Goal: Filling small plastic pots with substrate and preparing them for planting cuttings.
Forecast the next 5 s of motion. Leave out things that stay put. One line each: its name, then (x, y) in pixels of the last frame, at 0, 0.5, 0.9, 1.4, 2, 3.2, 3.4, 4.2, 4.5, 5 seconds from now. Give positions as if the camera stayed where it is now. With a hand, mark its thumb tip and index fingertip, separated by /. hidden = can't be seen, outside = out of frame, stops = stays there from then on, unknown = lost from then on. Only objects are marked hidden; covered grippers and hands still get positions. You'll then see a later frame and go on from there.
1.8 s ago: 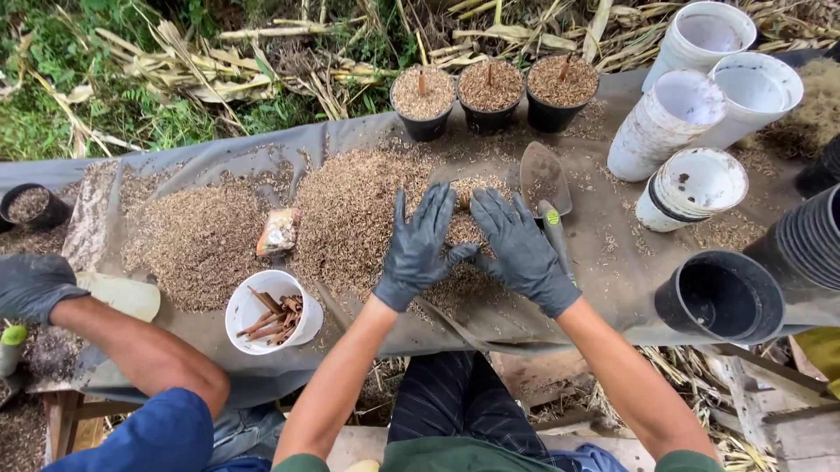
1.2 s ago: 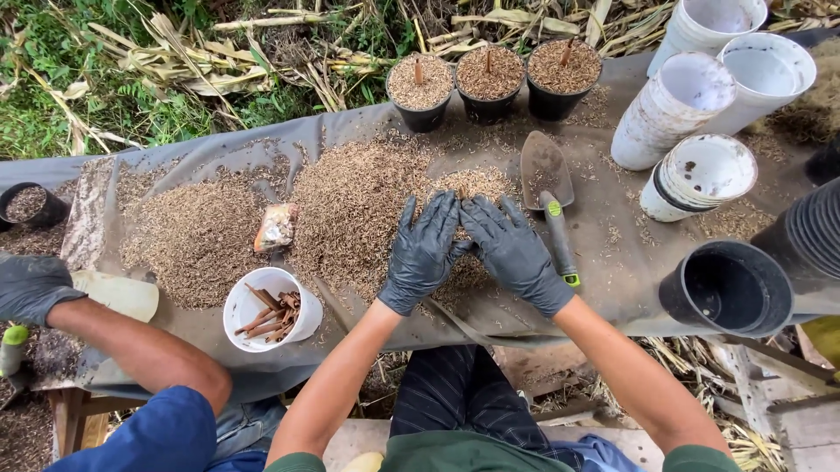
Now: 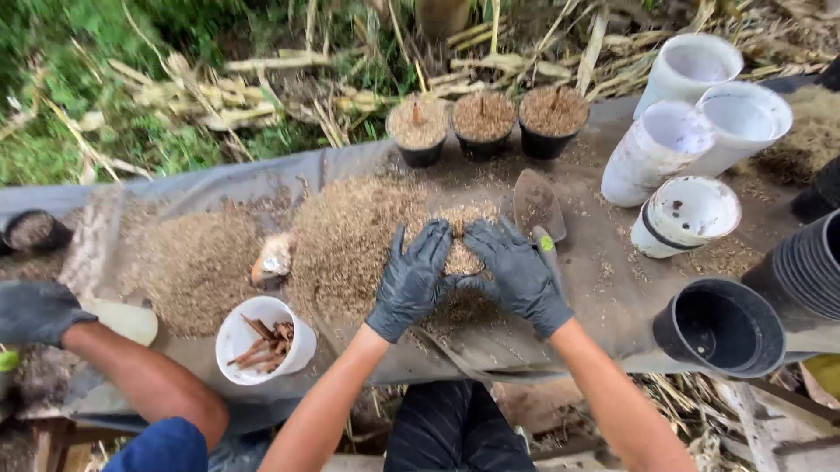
left hand: (461, 280)/(451, 232) (472, 296)/(451, 223) (444, 192)/(442, 191) (448, 195)/(443, 206) (454, 198)/(448, 211) (450, 211)/(449, 218) (448, 206)/(449, 213) (451, 206)/(448, 213) (455, 200)/(451, 214) (438, 190)/(444, 203)
right hand: (465, 294)/(467, 235) (459, 295)/(461, 233) (453, 201)/(464, 210) (447, 212)/(456, 212) (453, 189)/(466, 210) (445, 186)/(468, 209) (458, 195)/(468, 205) (457, 195)/(468, 205) (453, 183)/(464, 205) (441, 191)/(462, 209)

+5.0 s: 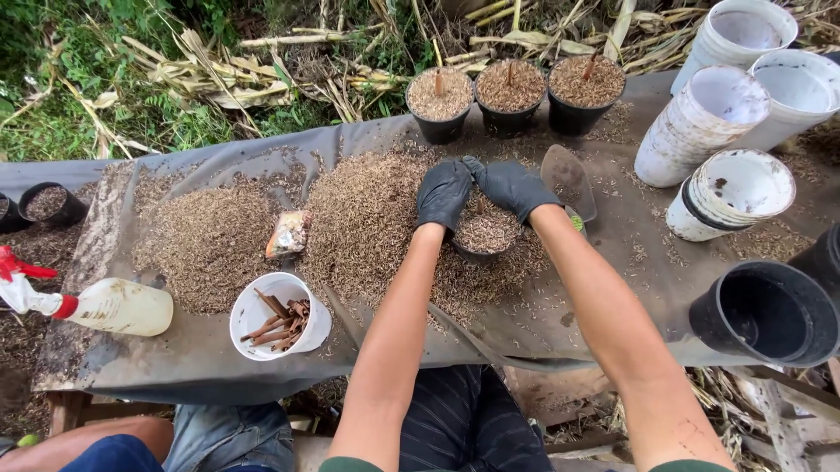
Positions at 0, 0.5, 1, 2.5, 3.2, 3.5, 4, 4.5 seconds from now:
left hand: (458, 162)/(464, 178) (469, 154)/(465, 164) (494, 173)/(484, 182) (463, 186)/(460, 195) (471, 179)/(463, 194) (481, 187)/(473, 197) (477, 189)/(469, 206) (462, 170)/(456, 186)
right hand: (462, 163)/(482, 186) (482, 157)/(476, 171) (515, 191)/(520, 193) (527, 173)/(521, 192) (502, 176)/(509, 197) (480, 179)/(499, 203) (474, 183)/(489, 193) (466, 184)/(476, 194)

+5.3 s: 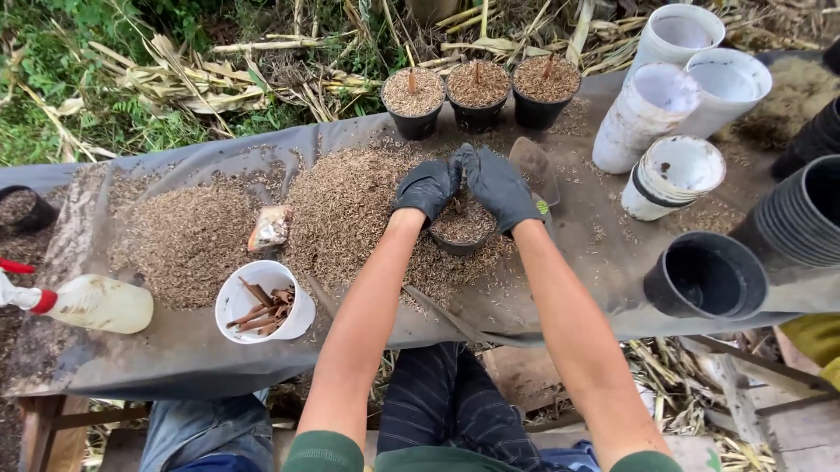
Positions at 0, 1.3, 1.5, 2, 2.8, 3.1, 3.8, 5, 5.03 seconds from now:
left hand: (461, 156)/(450, 178) (451, 170)/(442, 185) (444, 184)/(438, 197) (460, 173)/(452, 185) (455, 172)/(451, 190) (456, 159)/(449, 184) (463, 172)/(452, 178) (473, 165)/(462, 174) (470, 167)/(460, 175)
right hand: (461, 149)/(475, 150) (521, 165)/(504, 156) (501, 181)/(497, 159) (467, 176)/(471, 184) (461, 171)/(470, 186) (460, 171)/(467, 183) (481, 172)/(487, 180) (465, 164)/(473, 173) (465, 165)/(472, 175)

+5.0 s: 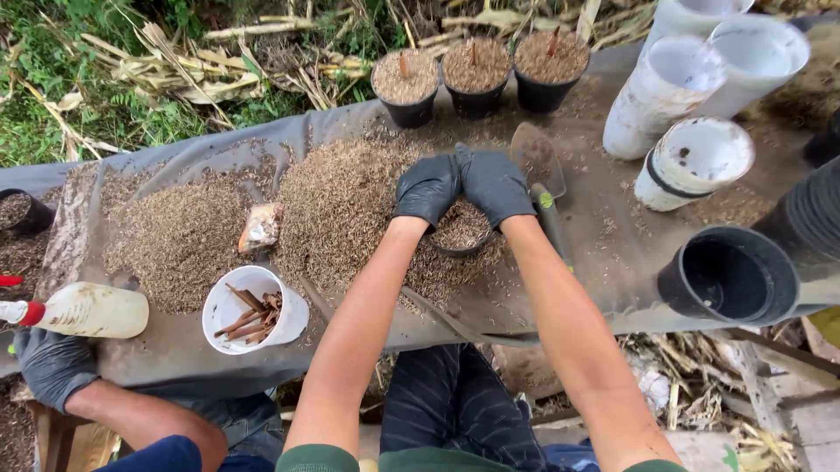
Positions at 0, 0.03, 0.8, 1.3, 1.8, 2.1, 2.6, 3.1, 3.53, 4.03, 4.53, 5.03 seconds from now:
left hand: (464, 163)/(453, 171) (461, 165)/(452, 173) (445, 172)/(439, 173) (439, 165)/(430, 173) (441, 157)/(435, 163) (442, 163)/(439, 181) (442, 156)/(436, 164) (469, 160)/(456, 165) (463, 156)/(452, 162) (462, 165)/(454, 174) (446, 166)/(438, 170) (427, 201)/(425, 210)
right hand: (456, 161)/(465, 169) (456, 162)/(465, 172) (514, 195)/(503, 196) (469, 172)/(480, 174) (469, 152)/(484, 174) (449, 153)/(458, 160) (447, 159)/(450, 171) (469, 153)/(480, 149) (465, 163)/(475, 168) (468, 176)/(471, 173) (516, 189)/(510, 186) (521, 178)/(507, 157)

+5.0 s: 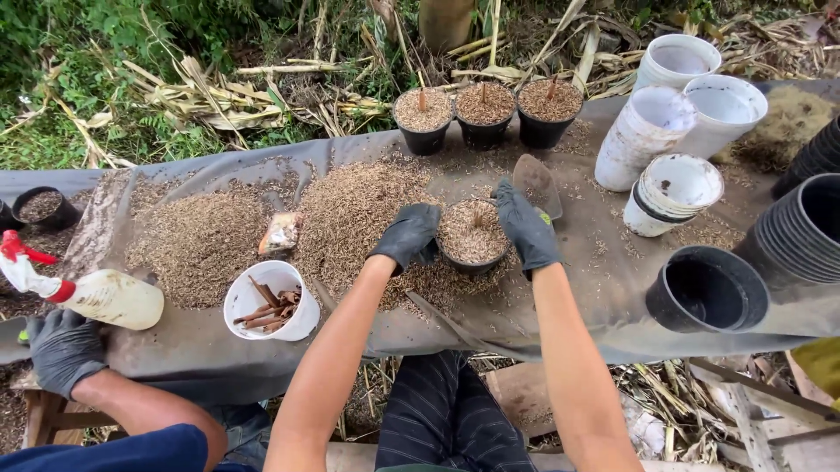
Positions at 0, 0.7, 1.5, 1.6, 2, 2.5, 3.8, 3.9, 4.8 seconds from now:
left hand: (442, 213)/(438, 224) (476, 197)/(464, 200) (475, 193)/(469, 212) (476, 187)/(467, 209) (463, 186)/(453, 193) (425, 215)/(420, 214) (462, 195)/(459, 216) (463, 195)/(460, 216) (435, 226)/(434, 229)
right hand: (525, 201)/(512, 182) (483, 204)/(494, 207) (486, 202)/(492, 210) (490, 203)/(493, 205) (494, 201)/(492, 191) (518, 184)/(514, 180) (466, 194)/(476, 205) (469, 195)/(477, 206) (481, 179)/(485, 195)

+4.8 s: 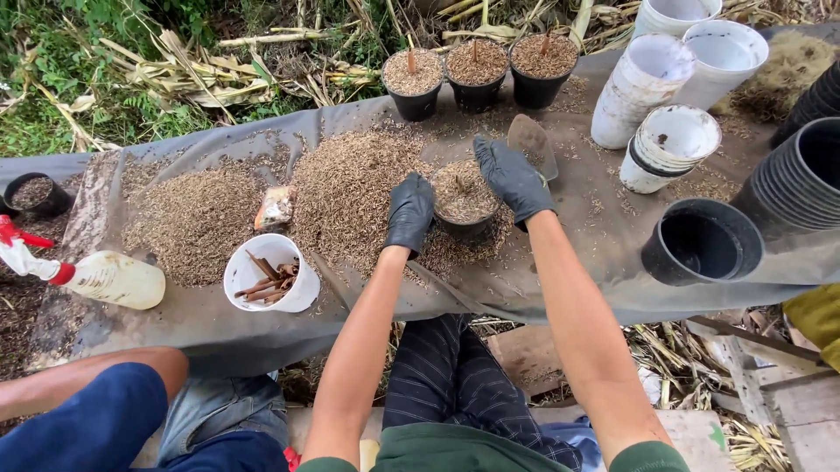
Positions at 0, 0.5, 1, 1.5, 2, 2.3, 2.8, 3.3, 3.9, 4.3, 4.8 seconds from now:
left hand: (429, 191)/(429, 194) (448, 158)/(436, 159) (442, 157)/(445, 172) (448, 162)/(452, 173) (446, 164)/(442, 167) (444, 157)/(446, 171) (477, 205)/(452, 165) (459, 174)/(442, 153) (460, 160)/(452, 176) (457, 152)/(448, 172) (457, 150)/(448, 173)
right hand: (474, 139)/(479, 156) (465, 153)/(479, 156) (465, 149)/(473, 158) (466, 150)/(476, 167) (458, 161)/(473, 167) (459, 147)/(462, 161) (461, 147)/(470, 158) (461, 146)/(470, 157) (466, 156)/(476, 163) (464, 150)/(478, 167) (464, 152)/(476, 170)

